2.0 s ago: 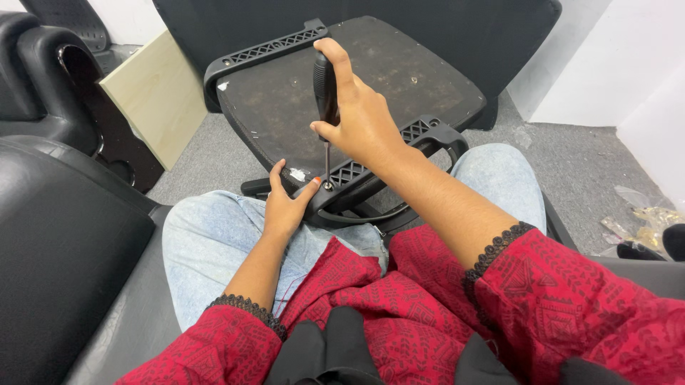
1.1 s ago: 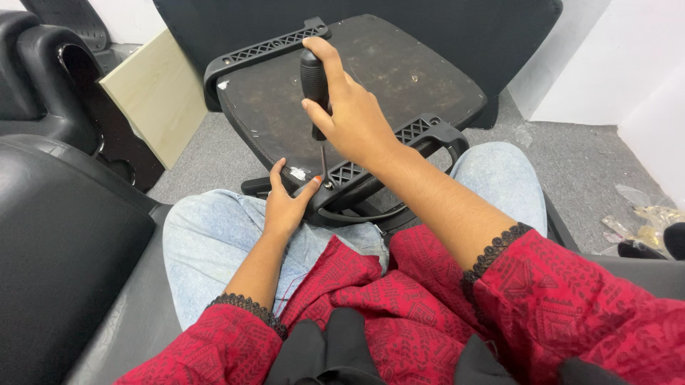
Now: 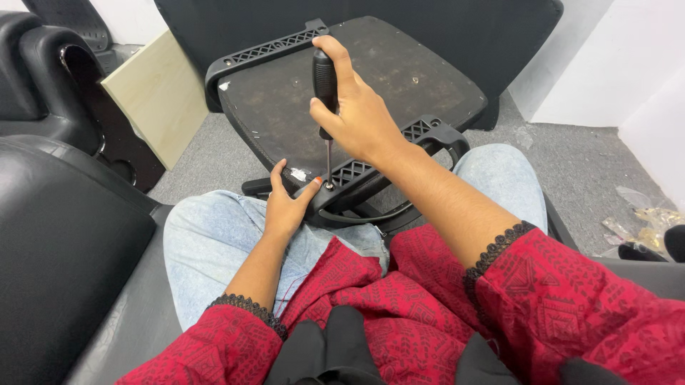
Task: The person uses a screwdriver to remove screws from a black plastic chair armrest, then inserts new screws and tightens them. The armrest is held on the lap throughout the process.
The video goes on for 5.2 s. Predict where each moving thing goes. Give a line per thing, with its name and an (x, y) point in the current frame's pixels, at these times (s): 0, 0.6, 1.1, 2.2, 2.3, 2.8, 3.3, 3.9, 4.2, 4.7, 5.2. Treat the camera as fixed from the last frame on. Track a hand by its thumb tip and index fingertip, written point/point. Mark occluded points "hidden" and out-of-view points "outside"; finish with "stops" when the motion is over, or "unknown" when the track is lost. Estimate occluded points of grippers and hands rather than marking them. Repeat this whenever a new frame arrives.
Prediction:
right hand: (315, 106)/(320, 36) (328, 95)/(339, 35) (308, 103)/(326, 48) (305, 128)/(312, 48) (306, 126)/(312, 48) (311, 116)/(329, 41) (316, 123)/(319, 46) (315, 127)/(319, 49) (317, 124)/(329, 45) stops

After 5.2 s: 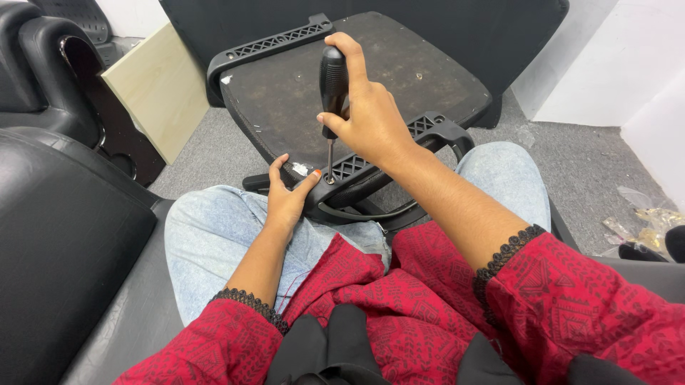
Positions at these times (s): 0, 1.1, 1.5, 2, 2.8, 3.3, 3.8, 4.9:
right hand: (321, 118)/(334, 39) (312, 113)/(312, 40) (309, 125)/(315, 43) (324, 114)/(322, 38) (322, 102)/(344, 39) (310, 103)/(327, 43) (314, 101)/(332, 44) (325, 109)/(327, 36)

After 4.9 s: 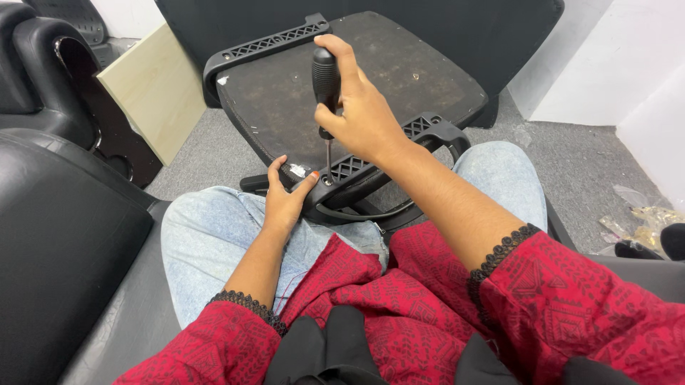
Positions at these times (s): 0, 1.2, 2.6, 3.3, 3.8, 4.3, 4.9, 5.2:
black-handled screwdriver: (326, 102) (325, 105) (335, 106) (326, 109) (345, 106) (326, 106) (311, 111) (321, 106)
right hand: (321, 110)/(322, 37) (310, 120)/(323, 44) (330, 118)/(331, 48) (329, 125)/(315, 50) (334, 124)/(350, 49) (322, 123)/(324, 45) (303, 129)/(297, 53) (317, 124)/(315, 40)

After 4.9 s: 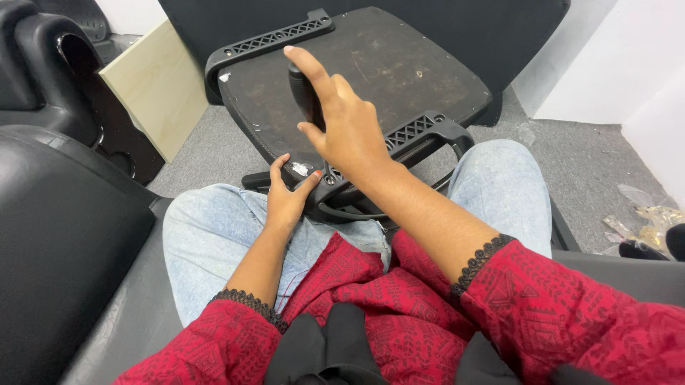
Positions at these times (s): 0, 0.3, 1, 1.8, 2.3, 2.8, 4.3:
black-handled screwdriver: (310, 109) (320, 104) (330, 109) (333, 108) (335, 108) (349, 106) (345, 106)
right hand: (302, 127)/(296, 51) (317, 122)/(313, 37) (318, 119)/(342, 60) (330, 121)/(342, 65) (327, 129)/(346, 52) (344, 121)/(374, 39) (327, 123)/(354, 45)

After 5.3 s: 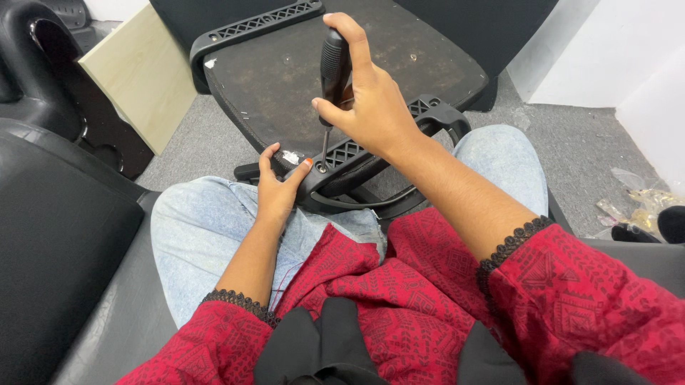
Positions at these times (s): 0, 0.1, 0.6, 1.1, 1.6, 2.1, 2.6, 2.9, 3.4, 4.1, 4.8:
left hand: (309, 163)/(279, 144) (309, 162)/(279, 143) (309, 162)/(280, 145) (309, 164)/(277, 144) (316, 166)/(253, 158) (314, 163)/(255, 154) stops
right hand: (320, 105)/(334, 21) (325, 104)/(329, 22) (323, 118)/(331, 31) (319, 110)/(343, 24) (322, 108)/(332, 25) (316, 116)/(313, 30) (312, 112)/(336, 28) (323, 107)/(343, 27) (319, 120)/(324, 37) (323, 108)/(338, 17) (324, 109)/(336, 13)

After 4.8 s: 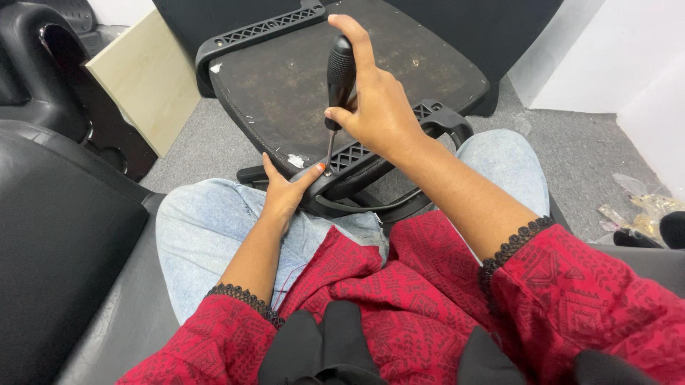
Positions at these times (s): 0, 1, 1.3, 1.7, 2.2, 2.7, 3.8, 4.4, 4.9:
black-handled screwdriver: (337, 93) (334, 94) (332, 96) (327, 102) (323, 98) (330, 92) (404, 92) (426, 137) (447, 146)
left hand: (321, 167)/(262, 157) (319, 169)/(263, 159) (316, 168)/(262, 158) (315, 167)/(263, 157) (316, 166)/(263, 156) (315, 164)/(262, 156) (304, 160)/(262, 153) (306, 158)/(261, 146) (375, 168)/(375, 158)
right hand: (329, 114)/(342, 21) (331, 116)/(329, 35) (329, 119)/(329, 35) (316, 125)/(322, 42) (314, 121)/(323, 35) (327, 120)/(324, 31) (389, 94)/(453, 30) (438, 127)/(477, 114) (467, 132)/(499, 124)

